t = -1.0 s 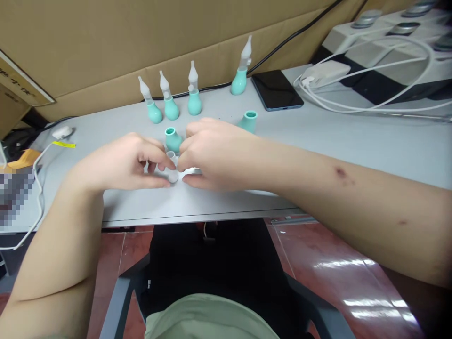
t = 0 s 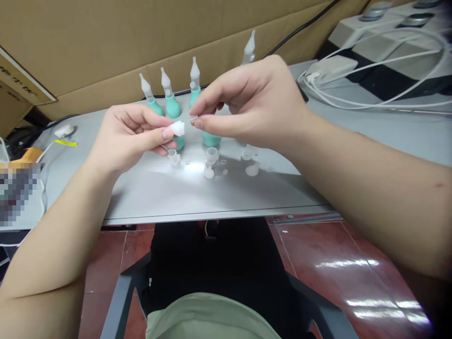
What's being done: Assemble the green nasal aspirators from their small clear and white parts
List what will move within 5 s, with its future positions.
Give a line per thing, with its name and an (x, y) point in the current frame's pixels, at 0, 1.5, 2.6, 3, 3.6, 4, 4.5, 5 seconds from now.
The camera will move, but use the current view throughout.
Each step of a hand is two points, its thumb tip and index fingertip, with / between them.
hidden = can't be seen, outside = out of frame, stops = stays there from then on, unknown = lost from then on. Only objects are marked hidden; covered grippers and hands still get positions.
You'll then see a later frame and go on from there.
white pointed nozzle tip: (177, 128) (183, 127) (184, 140) (184, 141) (184, 140) (180, 140) (173, 176) (176, 181)
small translucent valve disc: (193, 119) (187, 127) hidden hidden hidden hidden hidden hidden
left hand: (179, 136)/(170, 129) (186, 138)/(176, 131) (189, 153)/(181, 137) (188, 154)/(178, 140) (190, 152)/(178, 139) (185, 151)/(173, 142) (162, 177)/(173, 182) (167, 181)/(177, 185)
right hand: (189, 118)/(186, 124) (170, 125)/(192, 127) (182, 147)/(182, 143) (179, 148)/(184, 145) (182, 149)/(184, 142) (178, 145)/(183, 145) (193, 150)/(193, 161) (194, 153)/(199, 164)

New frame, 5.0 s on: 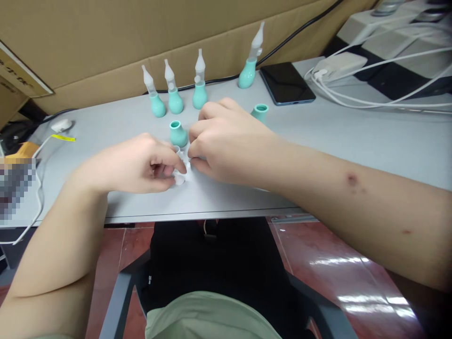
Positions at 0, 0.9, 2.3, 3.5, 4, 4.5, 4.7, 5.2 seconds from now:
clear plastic connector: (179, 154) (180, 156) (186, 127) (188, 130) (190, 133) (190, 134) (190, 135) (188, 127)
small white valve ring: hidden hidden (190, 122) (194, 126) (196, 130) (196, 132) (196, 131) (192, 126)
left hand: (170, 180)/(181, 184) (172, 159)/(176, 157) (196, 120)/(184, 113) (198, 119)/(189, 111) (202, 125)/(195, 117) (204, 123)/(195, 119) (206, 127)/(195, 121) (197, 114)/(193, 113)
right hand: (198, 150)/(203, 163) (199, 150)/(194, 158) (197, 115)/(180, 121) (189, 124)/(193, 126) (189, 128)/(191, 128) (191, 138)/(201, 134) (190, 140)/(204, 133) (183, 129)/(188, 114)

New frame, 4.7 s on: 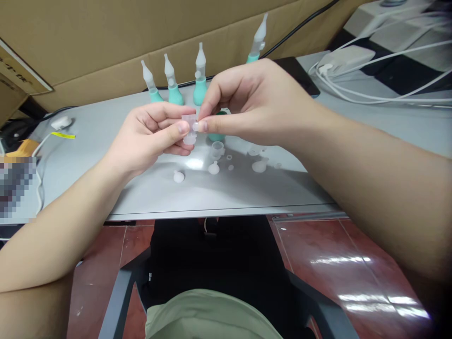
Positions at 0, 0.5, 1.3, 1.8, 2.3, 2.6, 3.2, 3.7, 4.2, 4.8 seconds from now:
green rubber bulb: (179, 131) (179, 131) (179, 131) (179, 131) (179, 131) (179, 131) (178, 129) (178, 137) (175, 139) (171, 137)
clear plastic connector: (189, 129) (187, 122) (186, 124) (185, 124) (197, 105) (202, 94) (198, 100) (196, 105) (192, 111) (194, 120)
small white valve ring: (196, 126) (191, 122) hidden hidden (201, 102) (205, 85) (198, 92) (195, 98) (196, 109) (196, 120)
left hand: (205, 121)/(194, 115) (196, 108)/(193, 108) (210, 128)/(194, 126) (195, 127)/(191, 126) (174, 102)/(170, 99) (184, 129)/(176, 109) (194, 130)/(192, 124) (193, 120)/(193, 138) (188, 119)/(189, 138) (193, 125)/(192, 140)
right hand: (189, 136)/(203, 128) (182, 124)/(187, 108) (189, 121)/(194, 126) (186, 123)/(197, 130) (196, 97)/(208, 103) (204, 85)/(207, 61) (196, 92)/(195, 84) (195, 97)/(188, 96) (200, 113)/(191, 113) (198, 116)/(186, 118)

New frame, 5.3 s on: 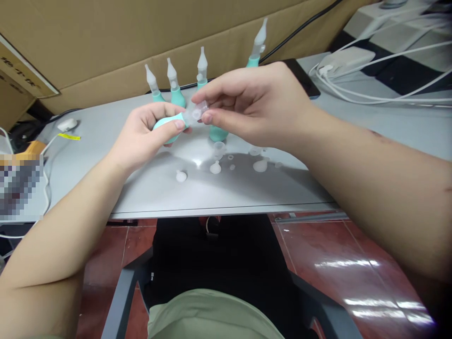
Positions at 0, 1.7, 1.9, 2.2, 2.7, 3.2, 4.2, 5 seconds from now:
green rubber bulb: (169, 128) (167, 131) (168, 135) (168, 134) (163, 141) (172, 143) (173, 148) (171, 140)
white pointed nozzle tip: (181, 175) (181, 175) (181, 175) (181, 175) (181, 175) (186, 158) (202, 105) (202, 111)
clear plastic connector: (196, 113) (192, 122) (194, 128) (194, 128) (184, 129) (180, 119) (189, 124) (189, 121)
small white valve ring: (197, 114) hidden hidden (192, 129) (184, 131) (180, 119) (186, 125) (185, 120)
left hand: (191, 122)/(190, 120) (194, 122)/(185, 125) (199, 131)/(189, 131) (198, 133)/(192, 129) (189, 140)/(183, 128) (190, 128)/(187, 118) (195, 132)/(198, 127) (200, 133)/(196, 127)
right hand: (196, 116)/(188, 114) (190, 128)/(185, 124) (192, 133)/(182, 131) (193, 129)/(180, 131) (184, 128)/(174, 128) (178, 179)/(180, 179) (187, 120)/(197, 102) (188, 127)/(199, 109)

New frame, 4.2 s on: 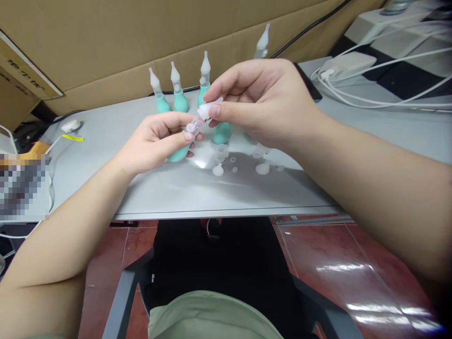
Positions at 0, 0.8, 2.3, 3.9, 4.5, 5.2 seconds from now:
green rubber bulb: (178, 151) (176, 143) (173, 140) (171, 130) (165, 120) (174, 119)
white pointed nozzle tip: (208, 110) (208, 116) (202, 126) (167, 98) (155, 91) (157, 91)
clear plastic connector: (194, 127) (193, 125) (191, 131) (170, 112) (159, 104) (162, 104)
left hand: (200, 136)/(203, 131) (205, 137)/(200, 130) (201, 138)/(195, 141) (184, 117)/(173, 110) (170, 108)/(152, 102) (198, 124)/(190, 96)
right hand: (192, 124)/(203, 107) (194, 131)/(203, 113) (200, 128)/(191, 127) (206, 98)/(205, 79) (217, 109)/(216, 110) (219, 116)/(215, 122)

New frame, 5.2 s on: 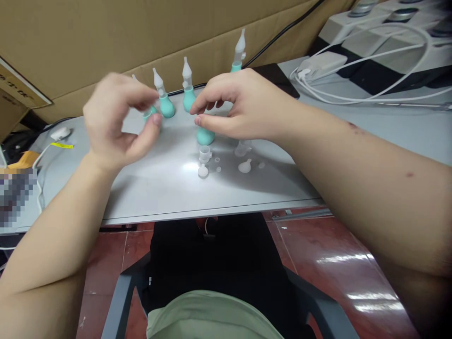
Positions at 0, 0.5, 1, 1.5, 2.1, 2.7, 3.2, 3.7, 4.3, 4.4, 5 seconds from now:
white pointed nozzle tip: (203, 171) (203, 171) (197, 170) (195, 167) (187, 133) (187, 133) (186, 126) (186, 129) (188, 132) (187, 133) (188, 137)
small translucent valve disc: (218, 169) (218, 169) hidden hidden (193, 130) (191, 130) hidden hidden hidden hidden hidden
left hand: (170, 130)/(162, 103) (197, 175)/(210, 176) (191, 169)/(195, 175) (187, 170)/(200, 171) (194, 144)/(191, 127) (195, 138)/(193, 128) (195, 129)/(191, 122) (193, 132)/(191, 124) (192, 137)/(187, 132) (192, 138)/(187, 133) (194, 143)/(190, 134)
right hand: (194, 120)/(192, 126) (224, 154)/(223, 163) unknown

